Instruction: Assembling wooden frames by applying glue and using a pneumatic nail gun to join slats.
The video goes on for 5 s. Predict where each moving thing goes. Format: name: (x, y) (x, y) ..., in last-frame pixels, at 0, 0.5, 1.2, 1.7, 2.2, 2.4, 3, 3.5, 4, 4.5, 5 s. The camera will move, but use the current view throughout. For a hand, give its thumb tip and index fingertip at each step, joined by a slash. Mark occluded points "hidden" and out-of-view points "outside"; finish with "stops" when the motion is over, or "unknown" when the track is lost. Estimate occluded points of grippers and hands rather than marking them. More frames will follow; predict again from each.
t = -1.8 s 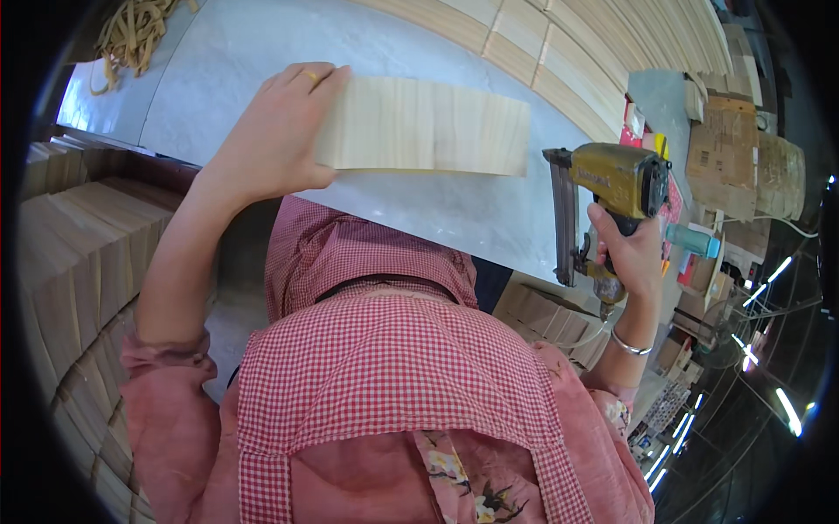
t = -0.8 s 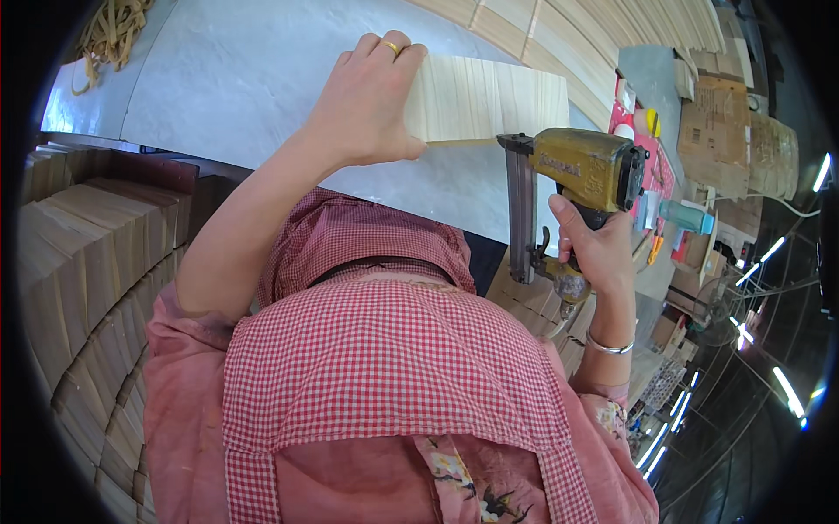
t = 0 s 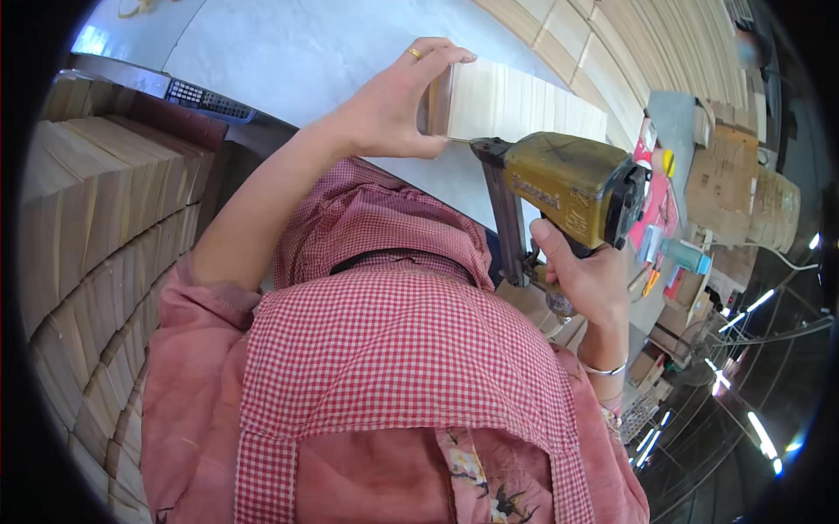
yellow pneumatic nail gun: (561, 203) (534, 189) (517, 112) (519, 88) (539, 41) (540, 35) (632, 85) (638, 104) (635, 93) (665, 176) (617, 223)
wooden box with base panel: (514, 107) (505, 100) (486, 86) (470, 82) (470, 82) (470, 82) (516, 92) (520, 105) (522, 106) (535, 107) (286, 29)
left hand: (438, 134)/(473, 56) (437, 134)/(472, 55) (439, 139)/(467, 42) (429, 133)/(420, 32) (451, 131)/(409, 42) (450, 133)/(409, 44) (484, 143)/(481, 81) (508, 143)/(519, 106) (503, 146)/(517, 108) (501, 148)/(523, 100) (241, 75)/(241, 60)
right hand: (537, 218)/(552, 212) (515, 224)/(532, 207) (517, 167)/(540, 163) (524, 158)/(544, 139) (547, 106)/(561, 99) (545, 103)/(560, 102) (610, 125)/(618, 130) (607, 140)/(614, 144) (610, 130)/(617, 133) (640, 197)/(644, 196) (603, 239)/(622, 234)

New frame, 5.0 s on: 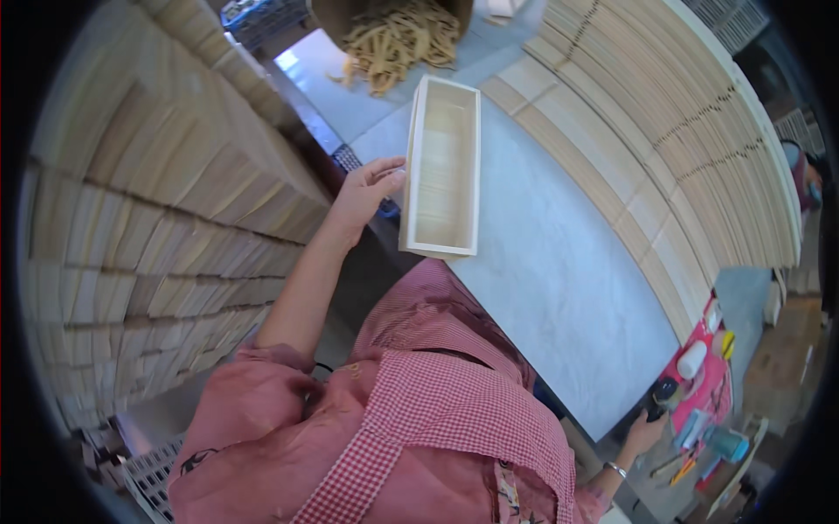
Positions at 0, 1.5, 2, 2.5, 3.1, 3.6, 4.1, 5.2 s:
folding wooden slat frame: (590, 183) (590, 183) (590, 183) (590, 183) (594, 200) (599, 195) (545, 228) (547, 239)
right hand: (646, 415)/(666, 412) (550, 290)/(560, 280) (551, 309)/(562, 296) (651, 293)/(668, 276) (661, 319)/(670, 314) (649, 288)/(657, 276) (576, 293)/(579, 281) (551, 278)/(565, 275)

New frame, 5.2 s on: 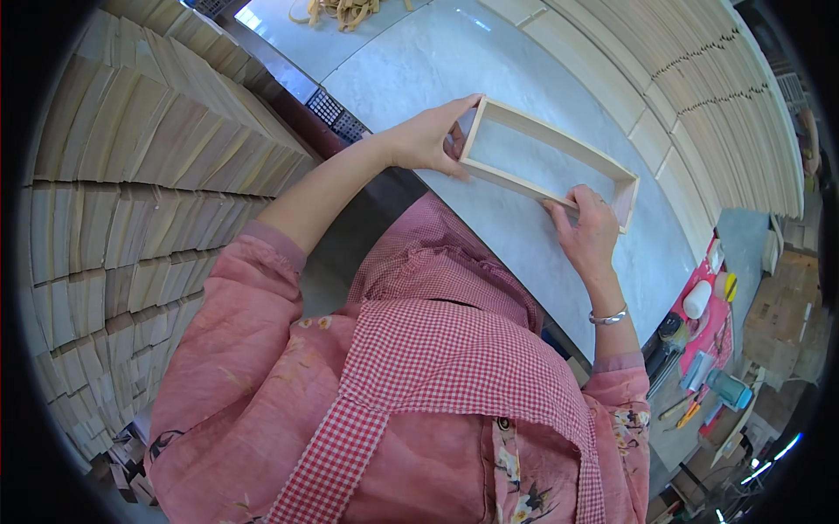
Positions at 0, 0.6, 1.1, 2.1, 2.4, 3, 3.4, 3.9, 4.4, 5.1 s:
folding wooden slat frame: (548, 164) (548, 163) (534, 178) (547, 173) (547, 172) (547, 182) stops
tan rubber band: hidden hidden hidden outside (481, 81) (472, 108) (473, 153) (569, 225) (540, 205) (540, 205)
left hand: (465, 178)/(481, 111) (466, 179)/(484, 111) (468, 194)/(493, 121) (472, 192)/(494, 118) (470, 188)/(486, 101) (468, 191)/(489, 107) (466, 185)/(485, 113) (453, 185)/(475, 113) (452, 184)/(476, 110) (452, 171)/(452, 161)
right hand: (554, 206)/(569, 202) (484, 190)/(463, 165) (442, 15)/(434, 6) outside (511, 94)/(517, 99) (497, 123)/(506, 129) (468, 216)/(473, 212) (633, 269)/(648, 243) (645, 228)/(659, 212) (555, 186)/(579, 151)

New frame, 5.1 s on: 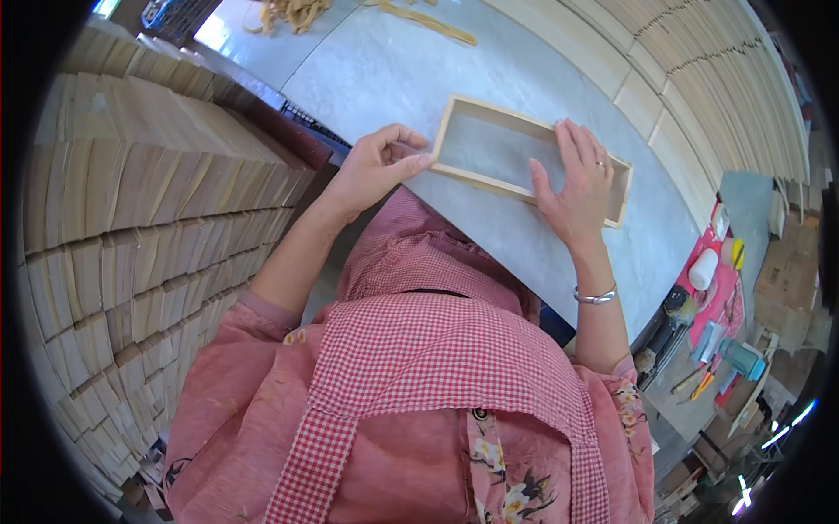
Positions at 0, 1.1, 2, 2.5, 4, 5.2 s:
folding wooden slat frame: (527, 160) (519, 161) (542, 154) (549, 154) stops
white glue bottle with red nozzle: (704, 269) (699, 261) (609, 185) (548, 178) (620, 175) (670, 250)
left hand: (423, 163)/(423, 151) (411, 164)/(417, 127) (453, 151)/(465, 112) (461, 161)/(464, 127) (453, 162)/(461, 127) (445, 157)/(455, 123)
right hand: (536, 164)/(558, 125) (691, 259)/(705, 269) (621, 198)/(643, 174) (551, 189)/(583, 154) (616, 181)/(650, 168) (668, 255)/(695, 253)

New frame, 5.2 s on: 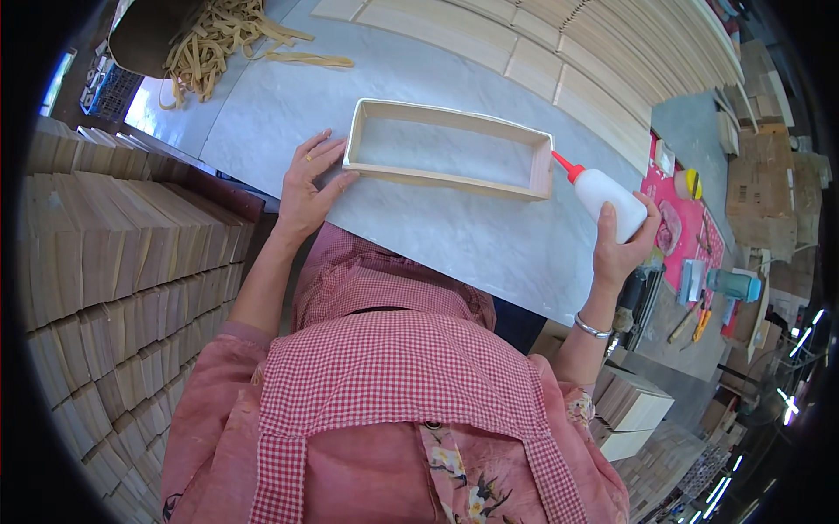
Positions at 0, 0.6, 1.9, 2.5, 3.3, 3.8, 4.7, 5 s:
folding wooden slat frame: (450, 148) (453, 144) (452, 146) (449, 146) (431, 149) (414, 138) (427, 140) (430, 140)
white glue bottle with red nozzle: (606, 202) (554, 234) (537, 239) (595, 254) (660, 207) stops
left hand: (350, 179)/(351, 145) (353, 176)/(352, 143) (354, 177)/(352, 144) (350, 176)/(350, 143) (324, 177)/(326, 147) (311, 159)/(306, 133) (325, 162)/(322, 136) (325, 160)/(322, 135)
right hand: (605, 207)/(636, 196) (560, 241)/(591, 221) (542, 241)/(578, 222) (594, 255)/(624, 247) (666, 202)/(669, 215) (678, 290)/(685, 297) (633, 430)/(622, 449) (620, 446)/(604, 457)

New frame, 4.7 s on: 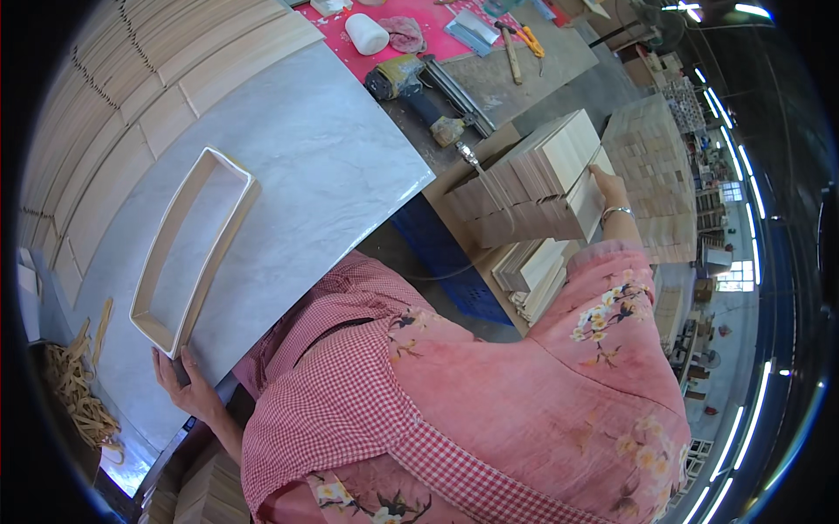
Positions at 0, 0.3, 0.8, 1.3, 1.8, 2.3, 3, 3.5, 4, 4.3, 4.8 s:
folding wooden slat frame: (191, 252) (192, 250) (189, 244) (192, 241) (194, 245) (194, 242) (215, 256) (231, 268) (235, 266) (230, 269) (223, 282)
thin rectangular wooden panel: (572, 148) (572, 148) (572, 148) (572, 148) (570, 148) (592, 146) (195, 247) (183, 290) stops
left hand: (181, 353)/(162, 345) (180, 353)/(160, 345) (179, 348)/(159, 341) (182, 346)/(161, 339) (183, 350)/(162, 342) (185, 349)/(145, 338) (204, 348)/(157, 326) (200, 358)/(175, 347) (195, 357)/(174, 345) (191, 355)/(176, 349) (185, 357)/(178, 353)
right hand: (590, 163)/(603, 181) (598, 184)/(600, 202) (587, 201)/(569, 224) (587, 198)/(582, 223) (564, 128)/(581, 143) (595, 113)/(588, 141) (289, 220)/(212, 179) (243, 260)/(179, 243) (254, 249)/(182, 234) (247, 257)/(181, 242) (247, 253)/(185, 242)

